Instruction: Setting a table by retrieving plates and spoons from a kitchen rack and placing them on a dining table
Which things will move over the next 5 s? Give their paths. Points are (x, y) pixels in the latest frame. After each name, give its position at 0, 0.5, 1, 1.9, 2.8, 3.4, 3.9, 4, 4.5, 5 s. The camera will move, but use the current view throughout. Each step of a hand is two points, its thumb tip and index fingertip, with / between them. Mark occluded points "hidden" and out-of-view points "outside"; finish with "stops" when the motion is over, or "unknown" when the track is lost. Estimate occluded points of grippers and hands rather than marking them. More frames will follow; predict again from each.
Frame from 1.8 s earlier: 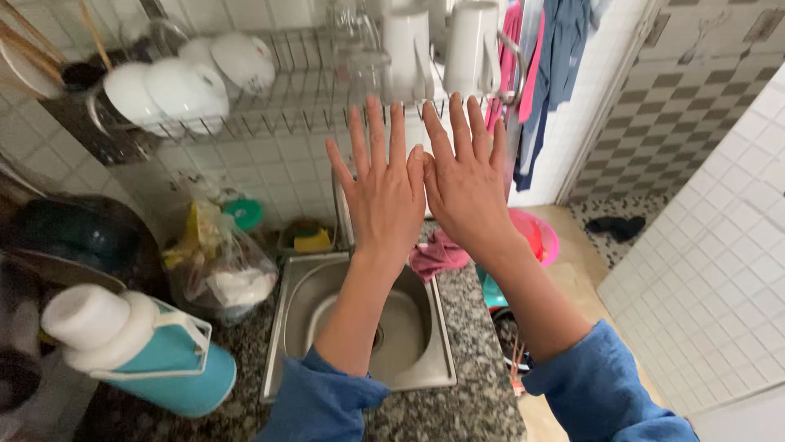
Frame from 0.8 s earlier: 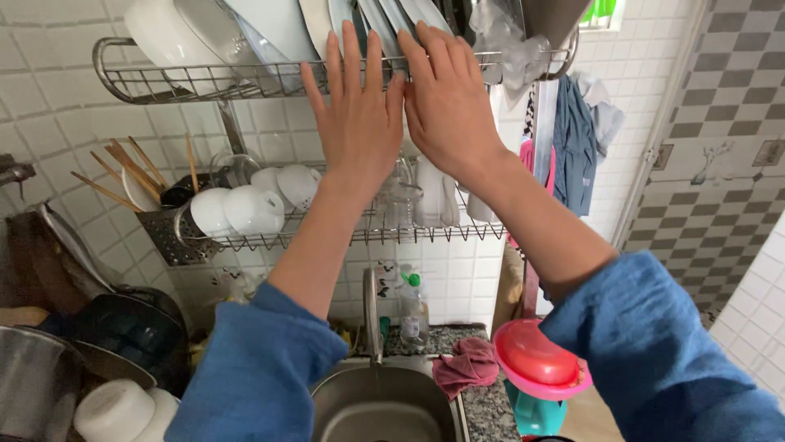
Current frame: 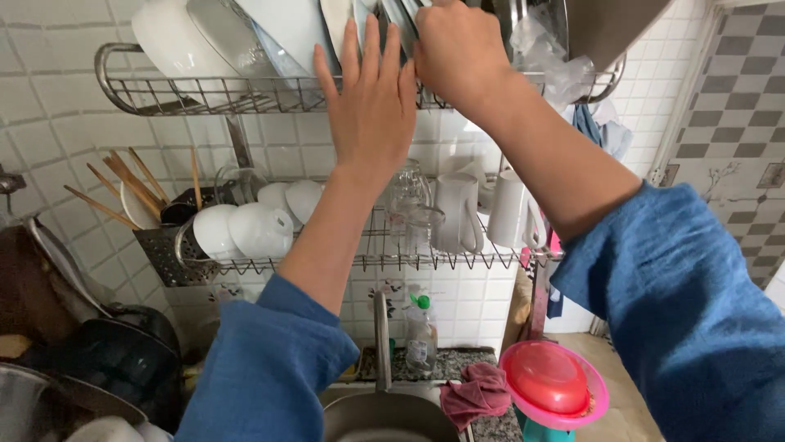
plain white plate: (417, 31) (407, 38) (404, 5) outside (301, 110) (331, 130) (325, 159) (328, 175) (392, 278) (451, 361)
blue-rimmed patterned plate: hidden hidden hidden hidden (398, 21) (392, 4) (450, 18) (491, 38) (564, 242) (611, 367)
left hand: (411, 66)/(396, 26) (398, 46)/(397, 0) (397, 62)/(392, 15) (343, 28)/outside (300, 142)/(287, 122) (340, 168)/(302, 154) (345, 205)/(307, 170) (340, 217)/(308, 195) (348, 306)/(346, 286) (417, 379)/(405, 364)
right hand: (428, 44)/(436, 49) (421, 48)/(422, 49) (424, 21)/outside outside (418, 62)/(419, 46) (439, 45)/(417, 15) (500, 12)/(512, 14) (536, 57)/(547, 28) (599, 296)/(596, 262) (656, 432)/(642, 415)

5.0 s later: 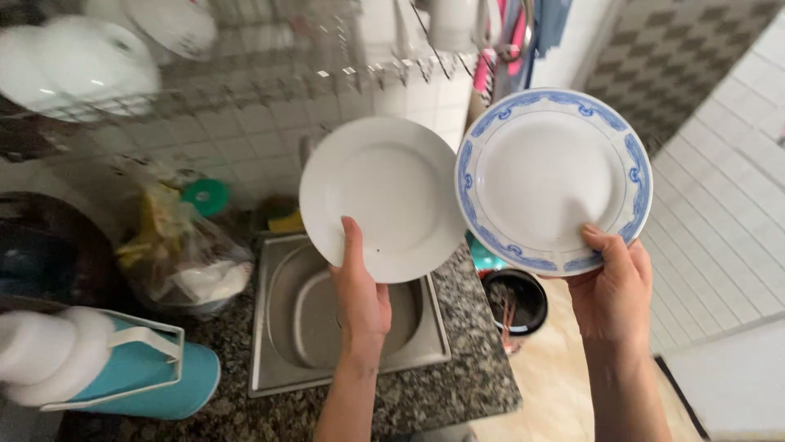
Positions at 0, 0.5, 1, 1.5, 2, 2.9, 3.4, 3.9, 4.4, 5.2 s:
plain white plate: (385, 200) (433, 210) (540, 240) (758, 353) outside outside outside outside outside outside
blue-rimmed patterned plate: (553, 182) (605, 246) (714, 326) outside outside outside outside hidden hidden hidden
left hand: (347, 225)/(341, 210) (453, 245)/(414, 221) (533, 274)/(506, 253) (699, 369)/(716, 343) outside outside outside outside outside outside
right hand: (586, 235)/(576, 222) (634, 297)/(635, 294) (741, 388)/(743, 388) outside outside outside outside unknown

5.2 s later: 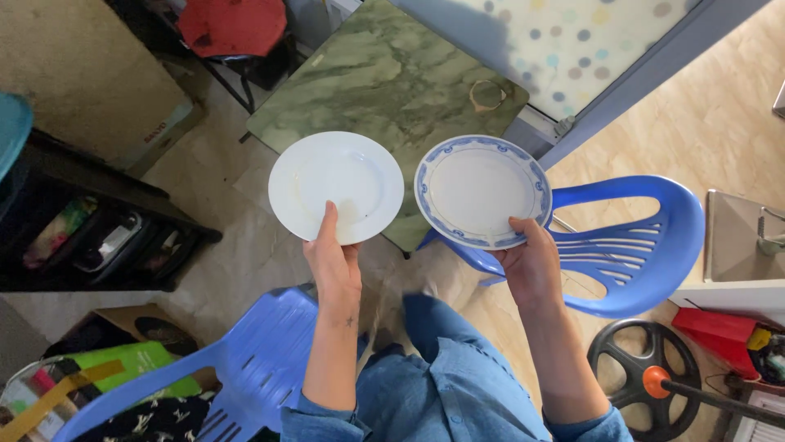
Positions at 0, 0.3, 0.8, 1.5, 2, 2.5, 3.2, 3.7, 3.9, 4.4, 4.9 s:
plain white plate: (336, 188) (333, 151) (322, 124) (310, 123) (304, 119) (301, 116) (298, 110) (299, 117) (300, 119) (293, 113) (297, 107)
blue-rimmed patterned plate: (482, 193) (464, 136) (414, 65) (384, 45) (382, 46) (376, 39) (381, 41) (376, 35) (376, 35) (376, 35) (394, 37)
left hand: (327, 199)/(319, 211) (325, 157)/(322, 178) (315, 123)/(319, 144) (303, 125)/(310, 146) (292, 125)/(303, 148) (287, 128)/(290, 152) (283, 131)/(286, 145) (276, 138)/(281, 150) (276, 137)/(282, 148) (269, 150)/(275, 145) (278, 137)/(282, 142)
right hand: (513, 215)/(507, 211) (490, 161)/(483, 152) (434, 80)/(428, 86) (405, 55)/(401, 63) (402, 57)/(404, 68) (398, 55)/(403, 60) (406, 56)/(413, 61) (352, 137)/(319, 130) (350, 145)/(324, 140) (367, 121)/(366, 124) (411, 73)/(405, 76)

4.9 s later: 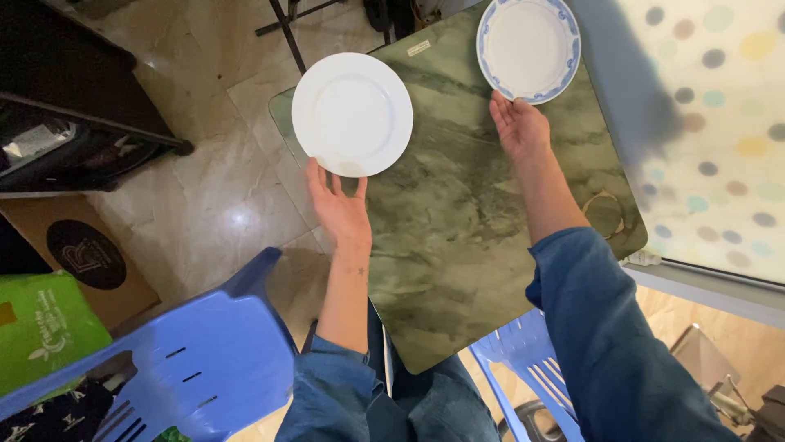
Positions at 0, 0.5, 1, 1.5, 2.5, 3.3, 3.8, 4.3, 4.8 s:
left hand: (305, 163)/(309, 151) (305, 157)/(302, 155) (367, 219)/(339, 207) (348, 307)/(307, 286) outside outside outside outside outside
right hand: (516, 97)/(506, 96) (518, 93)/(508, 92) (462, 174)/(457, 161) (380, 284)/(382, 240) outside outside outside outside outside

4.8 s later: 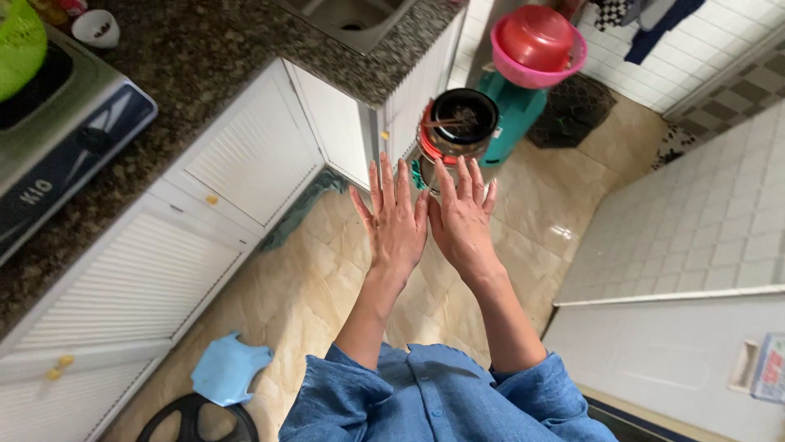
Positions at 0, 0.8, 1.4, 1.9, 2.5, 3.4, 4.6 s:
left hand: (429, 192)/(403, 163) (351, 79)/(329, 62) outside outside outside outside outside
right hand: (429, 206)/(437, 164) (357, 92)/(359, 55) (345, 2)/outside outside outside outside outside

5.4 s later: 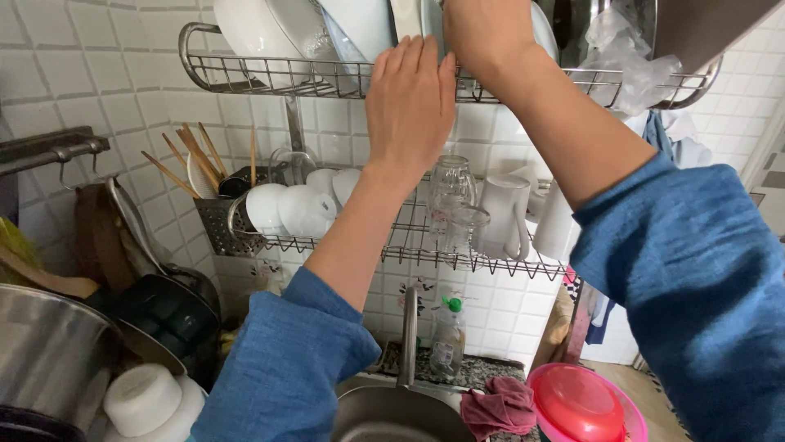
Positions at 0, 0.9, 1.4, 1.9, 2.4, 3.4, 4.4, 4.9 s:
small white plate: (434, 25) (357, 33) (333, 68) (353, 91) (363, 91) (404, 231) (401, 404) outside
small white plate: hidden hidden outside (423, 3) (454, 48) (542, 174) (520, 398) outside
left hand: (450, 57)/(434, 37) (334, 50)/(325, 42) (312, 81)/(303, 85) (334, 97)/(333, 98) (340, 95)/(338, 99) (364, 256)/(359, 226) (369, 411)/(368, 397) outside/(398, 435)
right hand: (478, 25)/(468, 31) outside (411, 50)/(439, 35) (442, 16)/outside unknown

